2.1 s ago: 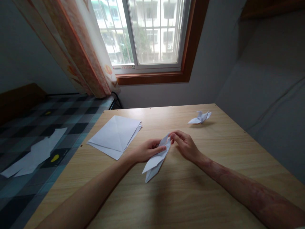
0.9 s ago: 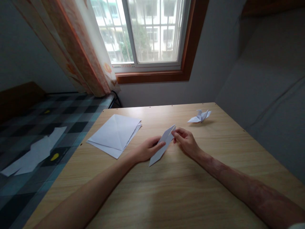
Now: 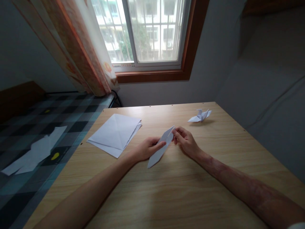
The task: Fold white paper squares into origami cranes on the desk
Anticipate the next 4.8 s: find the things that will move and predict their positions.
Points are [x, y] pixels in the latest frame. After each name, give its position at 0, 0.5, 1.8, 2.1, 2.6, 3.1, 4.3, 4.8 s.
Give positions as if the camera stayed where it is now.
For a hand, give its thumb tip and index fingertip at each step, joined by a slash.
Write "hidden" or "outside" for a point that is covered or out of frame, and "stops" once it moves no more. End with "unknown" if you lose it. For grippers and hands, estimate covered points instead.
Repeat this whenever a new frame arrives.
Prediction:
partly folded white paper crane: [162, 147] [161, 149] [163, 147] [162, 146] [163, 144] [164, 146] [162, 142] [163, 140]
left hand: [167, 143]/[161, 150] [167, 145]/[162, 152] [166, 144]/[159, 151] [166, 142]/[158, 151] [163, 138]/[162, 146] [165, 140]/[162, 148] [162, 135]/[157, 146] [161, 133]/[157, 146]
right hand: [172, 131]/[173, 136] [170, 133]/[171, 140] [176, 126]/[171, 132] [179, 123]/[173, 128] [169, 131]/[170, 138] [169, 133]/[167, 137] [168, 137]/[167, 128] [166, 142]/[164, 138]

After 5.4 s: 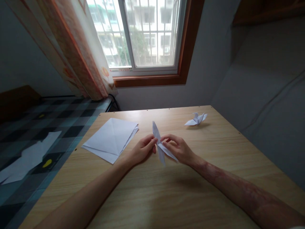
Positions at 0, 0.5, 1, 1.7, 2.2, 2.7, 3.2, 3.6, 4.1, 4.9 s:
left hand: [158, 139]/[157, 147] [161, 143]/[158, 148] [160, 142]/[161, 146] [160, 142]/[162, 145] [160, 143]/[162, 144] [161, 146]/[164, 144] [161, 143]/[161, 145] [161, 145]/[160, 143] [162, 154]/[160, 139] [161, 142]/[160, 146]
right hand: [163, 143]/[160, 142] [161, 148]/[160, 143] [163, 143]/[161, 143] [164, 142]/[162, 142] [164, 143]/[164, 141] [164, 146]/[162, 143] [165, 142]/[164, 142] [164, 142]/[164, 139] [165, 143]/[165, 137] [163, 143]/[163, 142]

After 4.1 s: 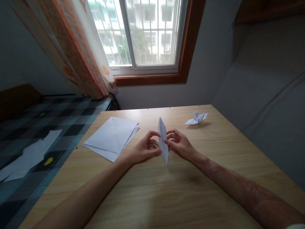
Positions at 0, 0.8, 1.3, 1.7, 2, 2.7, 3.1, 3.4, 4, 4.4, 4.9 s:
left hand: [163, 153]/[160, 138] [161, 141]/[160, 145] [163, 150]/[163, 136] [163, 145]/[160, 145] [163, 144]/[160, 145] [161, 141]/[159, 145] [161, 140]/[161, 147] [161, 139]/[160, 147] [160, 139]/[161, 145] [161, 140]/[160, 146] [160, 140]/[158, 148]

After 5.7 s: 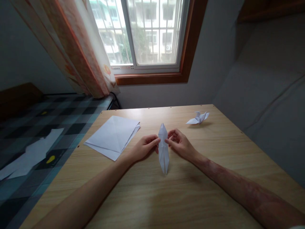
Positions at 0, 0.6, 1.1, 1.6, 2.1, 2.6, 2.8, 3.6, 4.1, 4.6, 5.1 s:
partly folded white paper crane: [163, 148] [165, 149] [165, 148] [164, 154] [164, 155] [164, 153] [164, 154] [162, 147] [163, 145] [163, 143] [161, 140]
left hand: [162, 140]/[160, 148] [163, 142]/[163, 144] [165, 146]/[163, 143] [165, 150]/[163, 149] [166, 153]/[160, 149] [165, 152]/[162, 146] [165, 152]/[159, 150] [162, 143]/[158, 141] [161, 140]/[160, 139] [162, 142]/[161, 138] [159, 138]/[159, 136]
right hand: [164, 140]/[168, 138] [164, 141]/[166, 141] [165, 142]/[164, 143] [163, 147]/[161, 146] [163, 147]/[160, 146] [163, 145]/[163, 145] [163, 146]/[162, 147] [164, 143]/[167, 147] [165, 141]/[168, 144] [166, 139]/[167, 140] [166, 141]/[166, 139]

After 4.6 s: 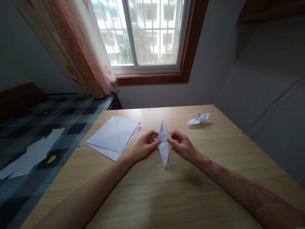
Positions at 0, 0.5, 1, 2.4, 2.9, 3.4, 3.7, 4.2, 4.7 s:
left hand: [163, 142]/[162, 138] [160, 139]/[160, 136] [163, 145]/[166, 141] [165, 147]/[165, 145] [161, 139]/[161, 142] [163, 142]/[162, 139] [163, 141]/[163, 139] [163, 146]/[165, 140] [165, 149]/[167, 142]
right hand: [167, 139]/[168, 141] [166, 141]/[167, 140] [166, 142]/[168, 142] [165, 145]/[165, 147] [167, 139]/[171, 141] [172, 136]/[168, 138] [168, 142]/[166, 138] [164, 149]/[164, 140] [166, 150]/[162, 132]

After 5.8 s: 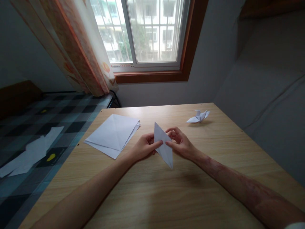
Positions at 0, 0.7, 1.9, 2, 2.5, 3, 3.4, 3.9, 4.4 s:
left hand: [165, 142]/[164, 141] [163, 138]/[161, 141] [158, 147]/[165, 145] [161, 151]/[165, 145] [161, 146]/[163, 148] [159, 141]/[159, 141] [160, 143]/[160, 145] [160, 143]/[161, 144] [160, 140]/[156, 132]
right hand: [166, 142]/[166, 134] [163, 146]/[166, 137] [176, 142]/[171, 142] [173, 144]/[169, 144] [167, 144]/[166, 145] [167, 141]/[166, 136] [168, 141]/[167, 138] [167, 143]/[169, 140] [168, 139]/[169, 139]

